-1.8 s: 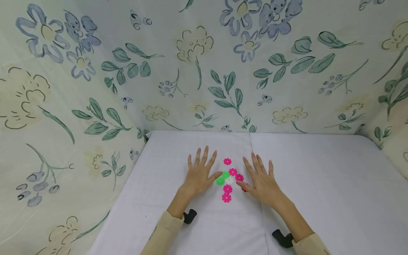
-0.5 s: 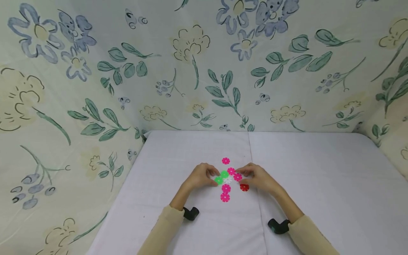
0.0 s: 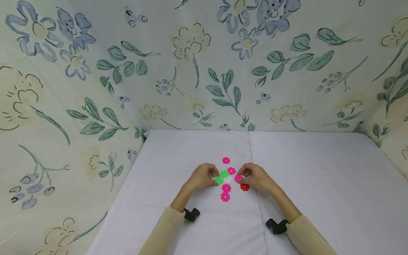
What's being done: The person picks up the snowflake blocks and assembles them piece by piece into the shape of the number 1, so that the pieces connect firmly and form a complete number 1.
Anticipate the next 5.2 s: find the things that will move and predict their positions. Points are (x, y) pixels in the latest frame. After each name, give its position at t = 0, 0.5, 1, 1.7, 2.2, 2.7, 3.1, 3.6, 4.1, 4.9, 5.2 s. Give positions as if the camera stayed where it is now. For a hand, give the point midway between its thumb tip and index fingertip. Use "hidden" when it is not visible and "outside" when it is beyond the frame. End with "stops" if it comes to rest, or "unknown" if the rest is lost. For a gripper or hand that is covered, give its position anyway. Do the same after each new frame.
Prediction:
green snowflake block: (219, 181) (220, 181) (222, 173) (223, 169) (224, 169) (223, 170) (219, 171) hidden hidden hidden hidden
pink snowflake block: (239, 178) (240, 179) (235, 173) (232, 169) (232, 168) (231, 167) (226, 171) (223, 170) (220, 171) (224, 170) (225, 171)
red snowflake block: (245, 186) (245, 186) (245, 186) (245, 186) (245, 186) (245, 186) (245, 186) (244, 189) (244, 189) (238, 176) (236, 171)
left hand: (222, 182) (223, 183) (225, 173) (228, 172) (229, 171) (231, 171) (230, 172) (226, 172) (222, 172) (226, 170) (226, 170)
right hand: (242, 179) (243, 178) (241, 172) (237, 168) (236, 168) (235, 169) (239, 171) (247, 186) (246, 191) (242, 176) (240, 169)

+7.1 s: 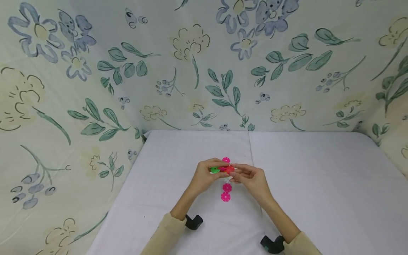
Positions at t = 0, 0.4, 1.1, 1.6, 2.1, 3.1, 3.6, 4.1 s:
green snowflake block: (214, 170) (209, 170) stops
pink snowflake block: (222, 169) (217, 169) stops
red snowflake block: (229, 170) (225, 169) (221, 172) stops
pink snowflake block: (227, 188) (227, 188) (226, 187) (229, 195) (229, 195) (231, 198) (231, 198) (233, 183)
pink snowflake block: (225, 196) (225, 196) (225, 196) (226, 203) stops
left hand: (232, 169) (228, 170) (225, 173) stops
right hand: (236, 170) (236, 178) (229, 190) (231, 192) (232, 194) (232, 196) (233, 199) (237, 182)

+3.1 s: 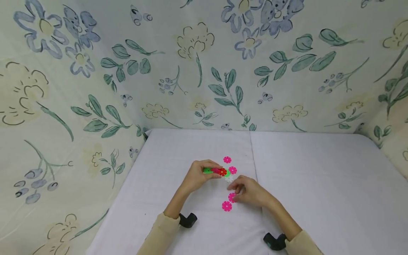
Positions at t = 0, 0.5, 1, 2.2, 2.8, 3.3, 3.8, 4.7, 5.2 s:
red snowflake block: (222, 172) (223, 173) (225, 172) (228, 171) (216, 172) (214, 170) (211, 170) (210, 171) (215, 171)
pink snowflake block: (233, 197) (233, 197) (235, 182) (234, 171) (228, 173) (222, 171) (217, 170) (217, 172) (222, 173)
right hand: (234, 195) (234, 198) (238, 182) (240, 170) (236, 171) (236, 172) (230, 173) (232, 174) (234, 172)

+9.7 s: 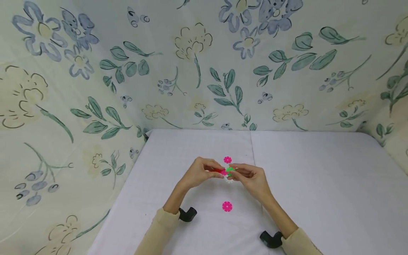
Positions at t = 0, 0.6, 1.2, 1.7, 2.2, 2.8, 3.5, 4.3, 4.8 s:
red snowflake block: (217, 170) (214, 173) (206, 171) (205, 172) (206, 173) stops
pink snowflake block: (224, 172) (222, 173) (213, 171) (212, 172) (213, 175) (215, 174) (216, 174) (214, 172) (215, 175)
green snowflake block: (229, 170) (228, 175) (220, 172) (219, 173) (220, 176) (222, 175) (223, 175) (221, 173) (222, 177)
pink snowflake block: (232, 169) (232, 169) (232, 169) (231, 170) (233, 171) (232, 171) (231, 173) (229, 173) (229, 177)

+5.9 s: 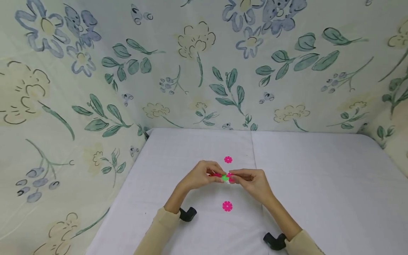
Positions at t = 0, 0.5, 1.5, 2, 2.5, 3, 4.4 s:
pink snowflake block: (218, 176) (212, 171) (204, 171) (206, 172) (207, 172) (208, 172) hidden
green snowflake block: (225, 178) (219, 172) (211, 173) (213, 173) stops
pink snowflake block: (231, 178) (226, 174) (217, 174) (220, 175) (221, 175) (222, 175) (223, 173)
left hand: (229, 179) (230, 173) (220, 175) (223, 176) (224, 176) (225, 177) (232, 175)

